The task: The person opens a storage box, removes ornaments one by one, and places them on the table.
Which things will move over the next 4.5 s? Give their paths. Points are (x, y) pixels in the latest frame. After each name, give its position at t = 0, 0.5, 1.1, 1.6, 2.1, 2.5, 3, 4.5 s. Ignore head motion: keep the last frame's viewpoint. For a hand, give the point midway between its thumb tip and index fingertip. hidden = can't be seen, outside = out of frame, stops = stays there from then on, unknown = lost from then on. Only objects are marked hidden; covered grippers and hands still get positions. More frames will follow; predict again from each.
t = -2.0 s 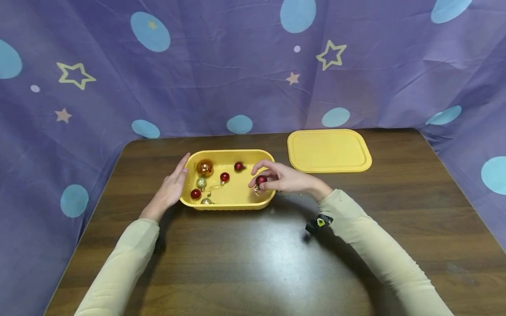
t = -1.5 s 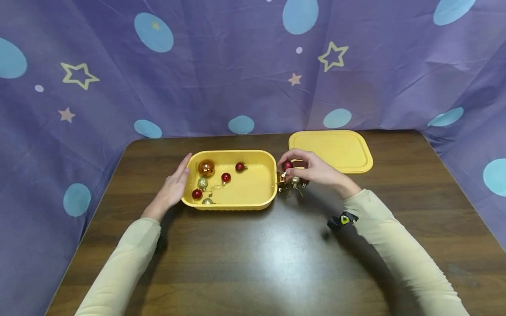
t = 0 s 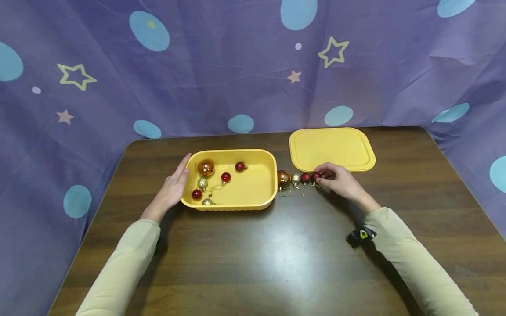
right hand: (310, 176) (313, 173) (298, 164) (270, 168) (243, 171) (229, 172) (220, 175) (221, 179)

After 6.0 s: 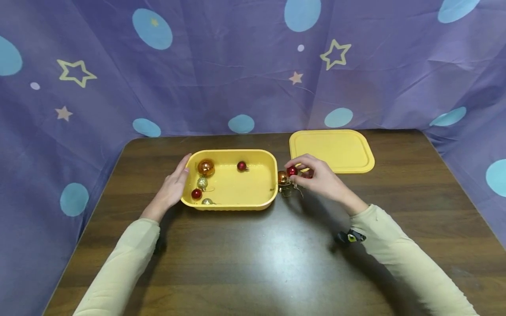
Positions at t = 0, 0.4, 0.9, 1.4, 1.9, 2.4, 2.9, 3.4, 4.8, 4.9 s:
small shiny red ball ornament: (292, 171) (308, 175) (319, 174) (328, 178) stops
right hand: (282, 173) (300, 175) (311, 174) (322, 177) (320, 178) (321, 179) (319, 178) (323, 174) (221, 182) (217, 183)

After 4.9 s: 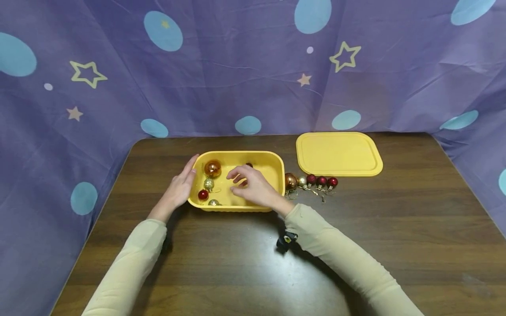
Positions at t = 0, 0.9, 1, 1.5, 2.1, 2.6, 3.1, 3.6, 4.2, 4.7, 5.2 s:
large copper ball ornament: (213, 169) (213, 169) (213, 168) (208, 177) (206, 183) (206, 185) (221, 186) (251, 179) (284, 183) (299, 190) (295, 196)
small textured gold ball ornament: (209, 183) (209, 183) (209, 183) (209, 190) (216, 195) (220, 195) stops
right hand: (224, 184) (205, 166) (205, 167) (204, 177) (199, 181) (198, 183) (215, 185) (246, 178) (280, 181) (295, 189) (291, 196)

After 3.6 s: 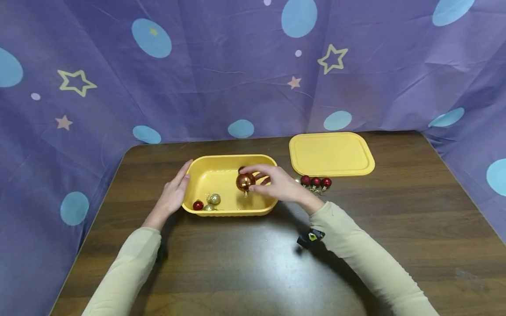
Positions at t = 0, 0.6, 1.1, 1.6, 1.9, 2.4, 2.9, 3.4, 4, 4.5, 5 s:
large copper ball ornament: (245, 182) (278, 184) (294, 191) (290, 197) (287, 199) stops
right hand: (240, 181) (274, 183) (290, 190) (286, 197) (285, 199) (284, 201) (289, 195) (284, 180) (239, 185) (219, 190) (207, 198)

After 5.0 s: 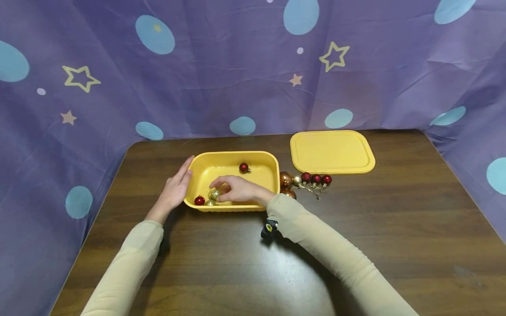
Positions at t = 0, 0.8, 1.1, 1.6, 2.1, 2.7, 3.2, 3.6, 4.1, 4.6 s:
small textured gold ball ornament: (214, 194) (217, 197) (219, 190) (227, 181) (245, 172) (267, 168) (288, 172) (296, 177) (307, 183) (305, 191)
right hand: (209, 194) (211, 197) (211, 191) (220, 182) (235, 172) (262, 165) (281, 169) (291, 174) (297, 182) (299, 191)

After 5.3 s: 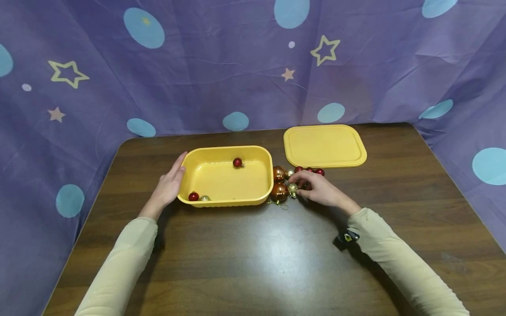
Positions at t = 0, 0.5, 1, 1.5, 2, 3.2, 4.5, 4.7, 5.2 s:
small smooth gold ball ornament: (205, 199) (205, 199) (205, 199) (205, 199) (205, 199) (206, 197) (220, 180) (233, 174) (281, 166)
right hand: (288, 187) (291, 187) (288, 186) (279, 176) (247, 179) (200, 194) (212, 183) (226, 177) (273, 167)

